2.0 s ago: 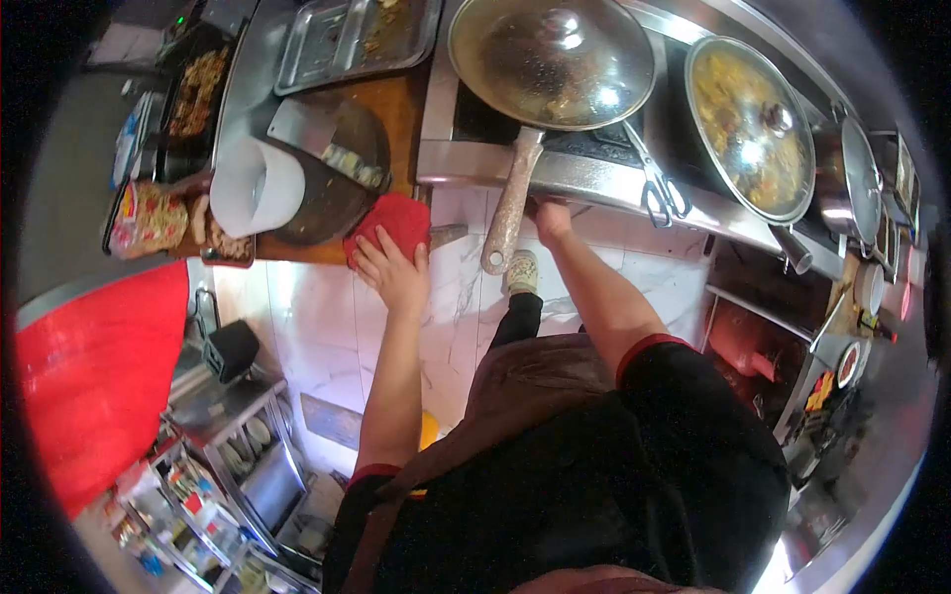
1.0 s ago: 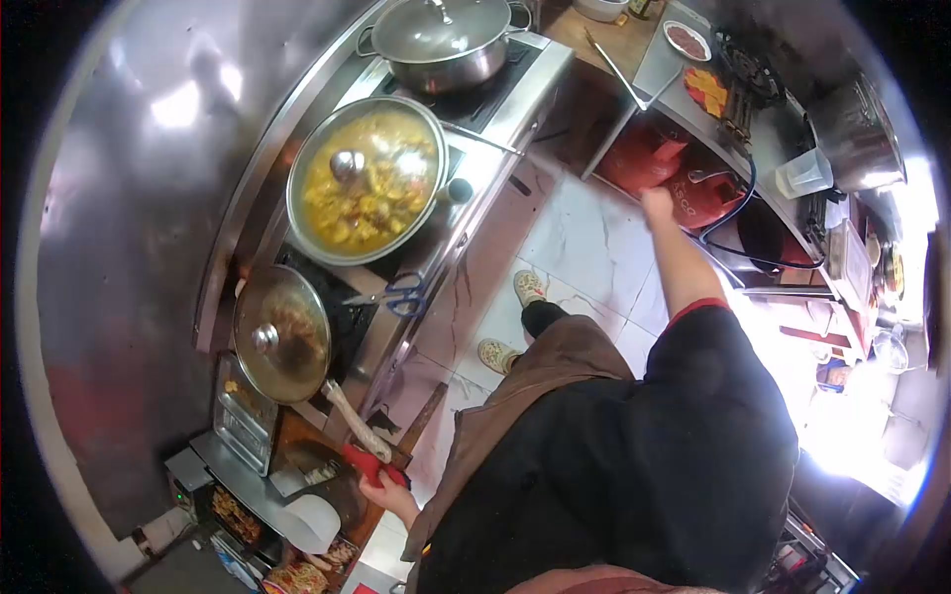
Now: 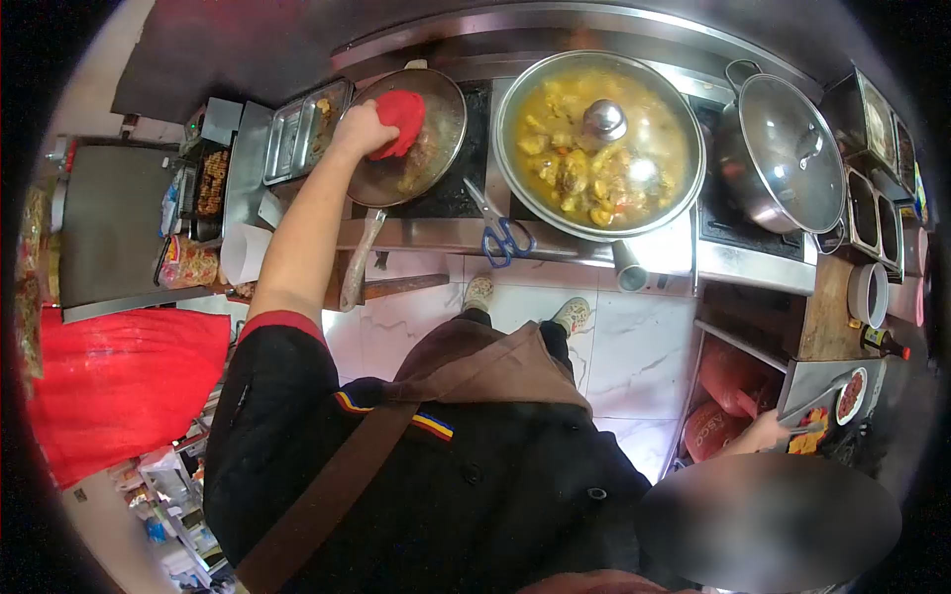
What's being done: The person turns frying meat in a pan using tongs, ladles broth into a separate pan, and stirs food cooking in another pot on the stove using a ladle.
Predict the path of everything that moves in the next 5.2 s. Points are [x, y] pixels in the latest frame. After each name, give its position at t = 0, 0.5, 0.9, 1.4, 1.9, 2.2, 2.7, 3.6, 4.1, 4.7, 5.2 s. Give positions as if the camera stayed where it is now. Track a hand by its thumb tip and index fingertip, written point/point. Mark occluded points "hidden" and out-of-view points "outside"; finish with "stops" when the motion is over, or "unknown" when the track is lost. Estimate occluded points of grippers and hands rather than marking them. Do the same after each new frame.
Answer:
red cloth: [398, 120] [282, 109] [228, 207] [218, 237] [231, 200] [264, 159] [282, 168] [399, 262] [393, 278] [394, 258] [376, 258]
glass pan lid: [406, 137] [329, 109] [234, 174] [225, 203] [248, 175] [284, 160] [291, 186] stops
metal tongs: [810, 407] [507, 279] [325, 189] [347, 167] [305, 194] [317, 176] [315, 170] [441, 216] [438, 214] [332, 192] [322, 185]
browned piece of meat: [414, 139] [414, 139] [414, 139] [407, 104] [357, 144] [370, 141] [354, 146] [400, 136] [396, 155] [374, 150] [383, 155]
left hand: [395, 127]/[373, 109] [274, 103]/[286, 103] [211, 190]/[222, 179] [195, 214]/[208, 199] [223, 187]/[233, 181] [261, 161]/[255, 163] [279, 172]/[270, 168] [390, 270]/[405, 271] [386, 284]/[402, 283] [389, 264]/[404, 266] [369, 270]/[386, 271]
right hand: [782, 405]/[783, 429] [627, 336]/[658, 312] [428, 181]/[432, 155] [426, 183]/[458, 188] [403, 183]/[433, 185] [396, 178]/[408, 178] [405, 184]/[427, 192] [512, 255]/[512, 246] [480, 245]/[508, 251] [413, 185]/[430, 188] [411, 176]/[423, 175]

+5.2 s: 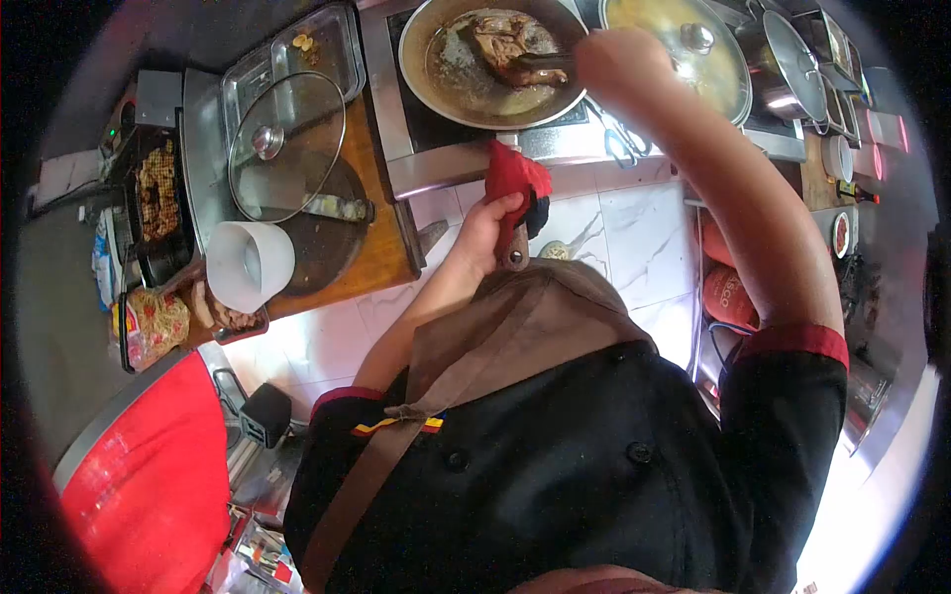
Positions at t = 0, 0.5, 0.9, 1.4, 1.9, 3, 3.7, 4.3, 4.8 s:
metal tongs: [550, 62] [585, 55] [590, 63] [596, 69] [591, 67] [617, 73] [606, 91] [587, 65] [584, 70]
beige frying pan: [493, 59] [504, 63] [508, 59] [508, 59] [509, 62] [512, 58] [496, 50] stops
browned piece of meat: [513, 52] [532, 44] [534, 33] [533, 34] [537, 46] [550, 37] [521, 45] stops
left hand: [516, 195]/[528, 193] [505, 200]/[516, 196] [500, 203]/[507, 196] [499, 201]/[511, 201] [500, 202]/[513, 200] [497, 199]/[513, 211] [515, 207]/[519, 192] [505, 204]/[508, 187] [507, 202]/[511, 186]
right hand: [601, 70]/[606, 71] [635, 68]/[647, 74] [641, 98]/[635, 75] [650, 107]/[637, 78] [634, 86]/[634, 92] [656, 104]/[653, 113] [621, 103]/[617, 144] [605, 95]/[617, 143] [612, 94]/[616, 139]

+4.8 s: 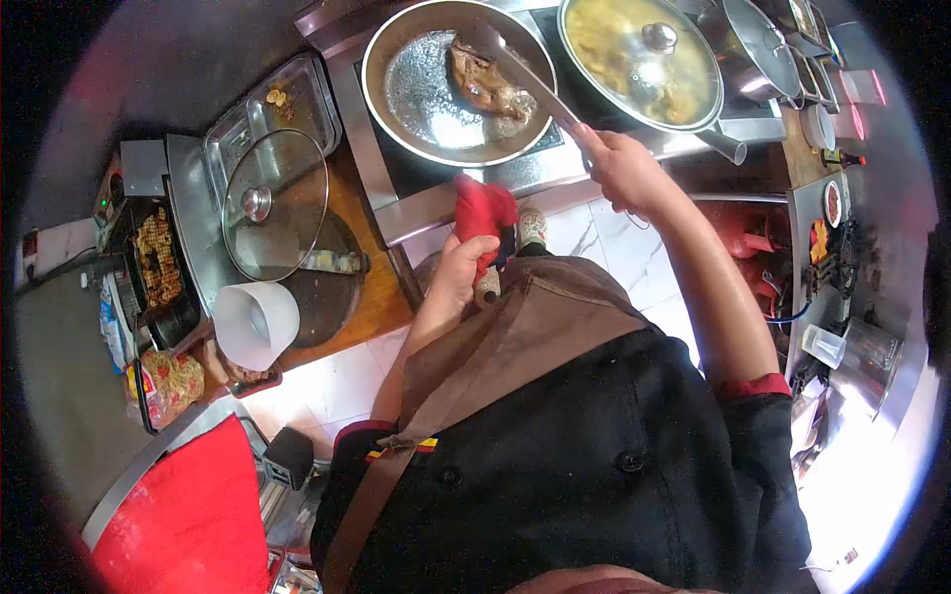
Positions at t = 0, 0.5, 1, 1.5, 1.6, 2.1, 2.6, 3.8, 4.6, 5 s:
metal tongs: [547, 99] [545, 101] [551, 90] [561, 90] [559, 97] [551, 98] [551, 90] [555, 85] [560, 84] [562, 77]
right hand: [577, 122]/[589, 163] [579, 122]/[594, 160] [577, 105]/[592, 152] [589, 108]/[602, 146] [583, 116]/[612, 164] [575, 113]/[608, 165] [579, 100]/[605, 161] [587, 105]/[615, 154] [581, 103]/[609, 147] [583, 93]/[610, 140]

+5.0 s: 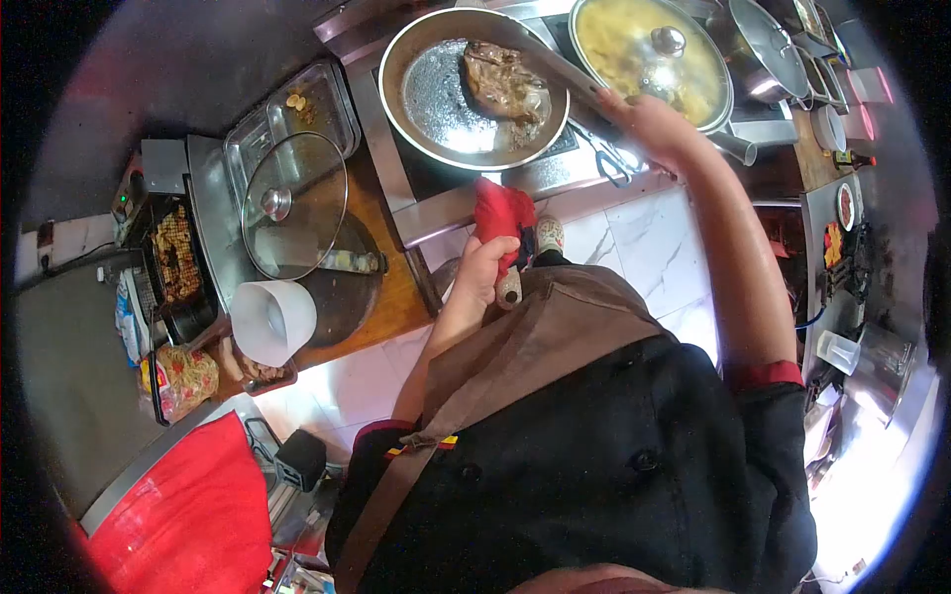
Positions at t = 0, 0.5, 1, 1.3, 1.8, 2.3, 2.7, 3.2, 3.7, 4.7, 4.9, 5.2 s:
metal tongs: [574, 80] [568, 92] [557, 89] [555, 92] [575, 85] [569, 92] [559, 94] [574, 82] [572, 94] [566, 96] [568, 82] [550, 84]

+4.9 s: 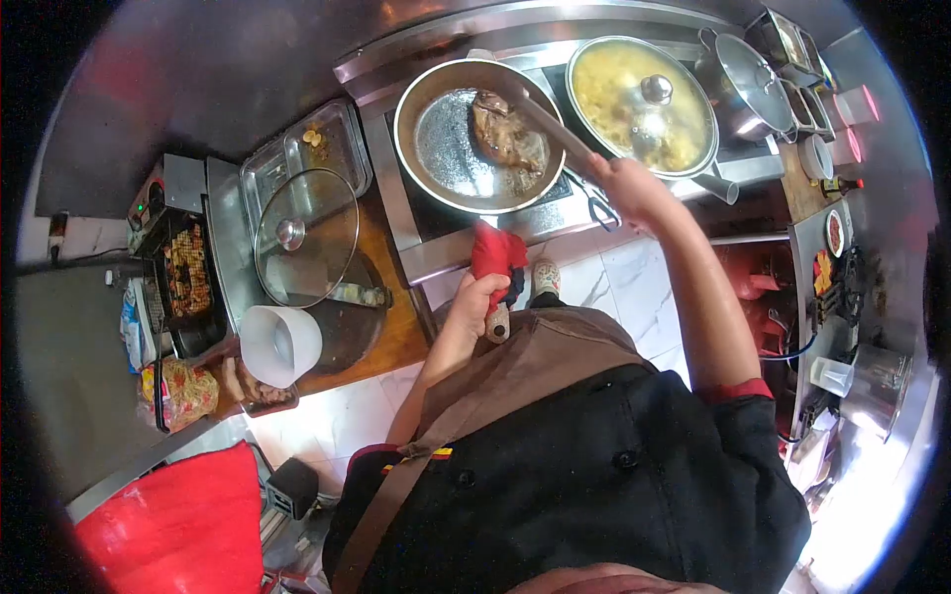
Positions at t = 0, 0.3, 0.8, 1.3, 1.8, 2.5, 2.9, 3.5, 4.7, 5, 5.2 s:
right hand: [589, 156]/[611, 202] [577, 159]/[601, 195] [581, 164]/[604, 190] [583, 168]/[600, 193] [586, 162]/[600, 182] [582, 165]/[601, 187] [584, 164]/[603, 186] [584, 160]/[603, 191] [581, 171]/[602, 192] [581, 163]/[607, 197] [590, 173]/[613, 197]

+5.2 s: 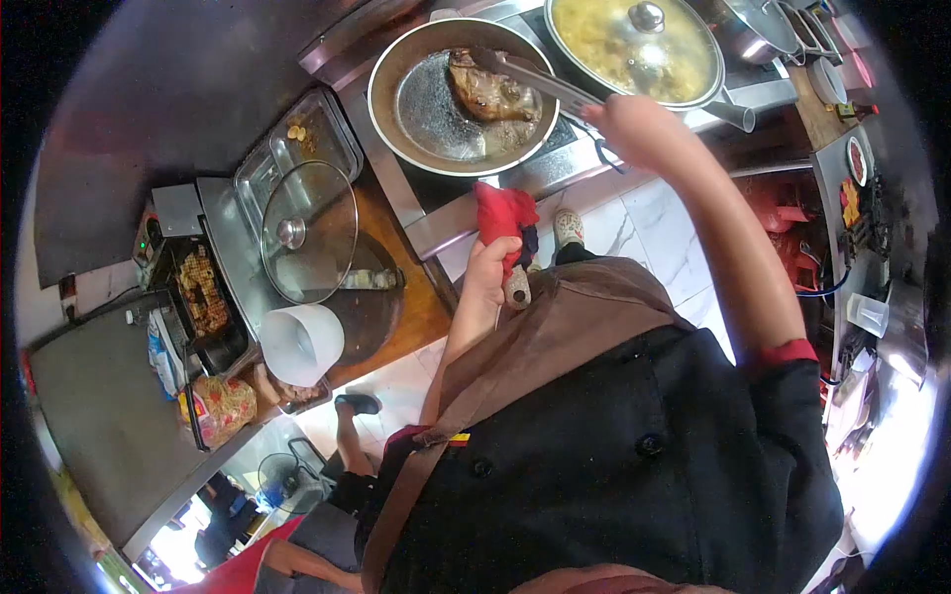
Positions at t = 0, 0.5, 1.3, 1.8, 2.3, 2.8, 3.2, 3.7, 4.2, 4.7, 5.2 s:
metal tongs: [545, 83] [542, 123] [493, 109] [494, 110] [523, 124] [537, 132] [543, 132] [555, 100] [549, 94] [544, 84] [552, 78]
beige frying pan: [464, 98] [461, 104] [457, 116] [455, 124] [460, 114] [462, 113] stops
browned piece of meat: [489, 88] [476, 86] [468, 103] [462, 111] [475, 91] [483, 88] stops
left hand: [514, 237]/[517, 230] [512, 237]/[516, 226] [526, 241]/[524, 217] [519, 237]/[519, 221] [519, 239]/[522, 223] [527, 240]/[532, 220] [530, 243]/[534, 223] [536, 246]/[531, 219] [531, 246]/[528, 221] stops
right hand: [586, 113]/[617, 136] [608, 149]/[609, 148] [563, 129]/[575, 127] [560, 133]/[570, 128] [581, 162]/[585, 153] [591, 171]/[594, 153] [598, 166]/[606, 152] [579, 123]/[612, 156] [572, 121]/[604, 149] [569, 108]/[603, 145] [574, 100]/[604, 141]

